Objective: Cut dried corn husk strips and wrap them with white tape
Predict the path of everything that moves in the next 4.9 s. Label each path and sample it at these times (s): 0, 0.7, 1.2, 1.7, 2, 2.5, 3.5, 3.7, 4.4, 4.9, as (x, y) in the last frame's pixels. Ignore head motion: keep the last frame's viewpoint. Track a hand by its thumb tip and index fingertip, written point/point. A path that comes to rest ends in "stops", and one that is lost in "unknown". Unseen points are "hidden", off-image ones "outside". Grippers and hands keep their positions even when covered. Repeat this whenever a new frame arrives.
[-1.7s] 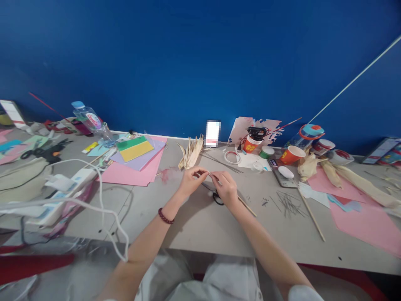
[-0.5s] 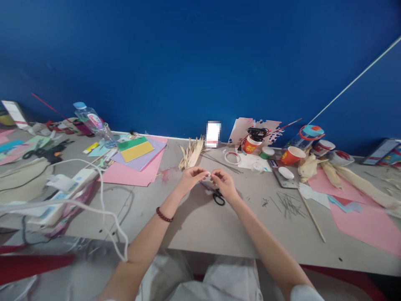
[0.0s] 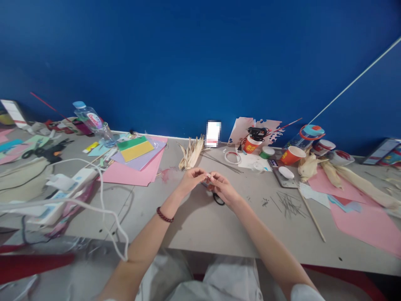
right hand: (211, 178)/(210, 180) (211, 177)/(210, 180) (209, 177)/(207, 172) (211, 175)/(211, 176) stops

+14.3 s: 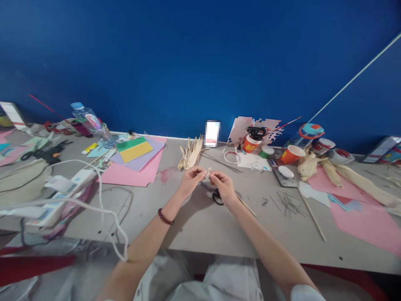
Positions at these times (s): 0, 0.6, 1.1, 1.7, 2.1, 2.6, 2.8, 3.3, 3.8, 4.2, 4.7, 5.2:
left hand: (206, 172)/(205, 175) (207, 173)/(206, 176) (207, 172)/(206, 176) (201, 168)/(203, 171) (202, 183)/(205, 181) (197, 178)/(200, 177) (197, 176)/(199, 176) (195, 174)/(198, 173) stops
right hand: (210, 175)/(210, 177) (211, 175)/(210, 176) (212, 176)/(212, 179) (213, 173)/(212, 174) (214, 172)/(213, 173) (211, 176)/(211, 177) (212, 177)/(211, 177) (217, 171)/(212, 169) (208, 158)/(205, 156) (202, 155)/(197, 155) (199, 154)/(197, 154) (205, 154)/(203, 155)

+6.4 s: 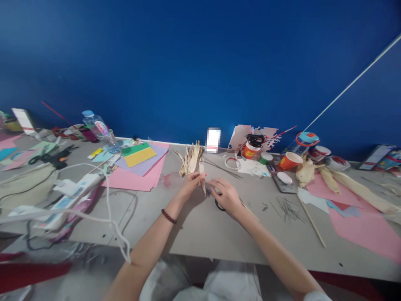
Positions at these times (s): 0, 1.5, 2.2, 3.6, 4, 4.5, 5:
black-handled scissors: (217, 200) (223, 192) (227, 180) (228, 181) (221, 188) (222, 193) (221, 193)
long corn husk strip: (202, 176) (195, 170) (213, 187) (212, 177) (206, 173) stops
left hand: (205, 175)/(207, 177) (198, 169)/(199, 172) (210, 186)/(207, 192) (218, 183)/(217, 188) (211, 178)/(209, 183) (211, 183)/(209, 185) (213, 184)/(209, 186)
right hand: (213, 188)/(208, 184) (225, 193)/(225, 194) (222, 188)/(223, 184) (221, 187)/(226, 184) (221, 191)/(219, 196) (222, 196)/(218, 202) (220, 196)/(218, 201)

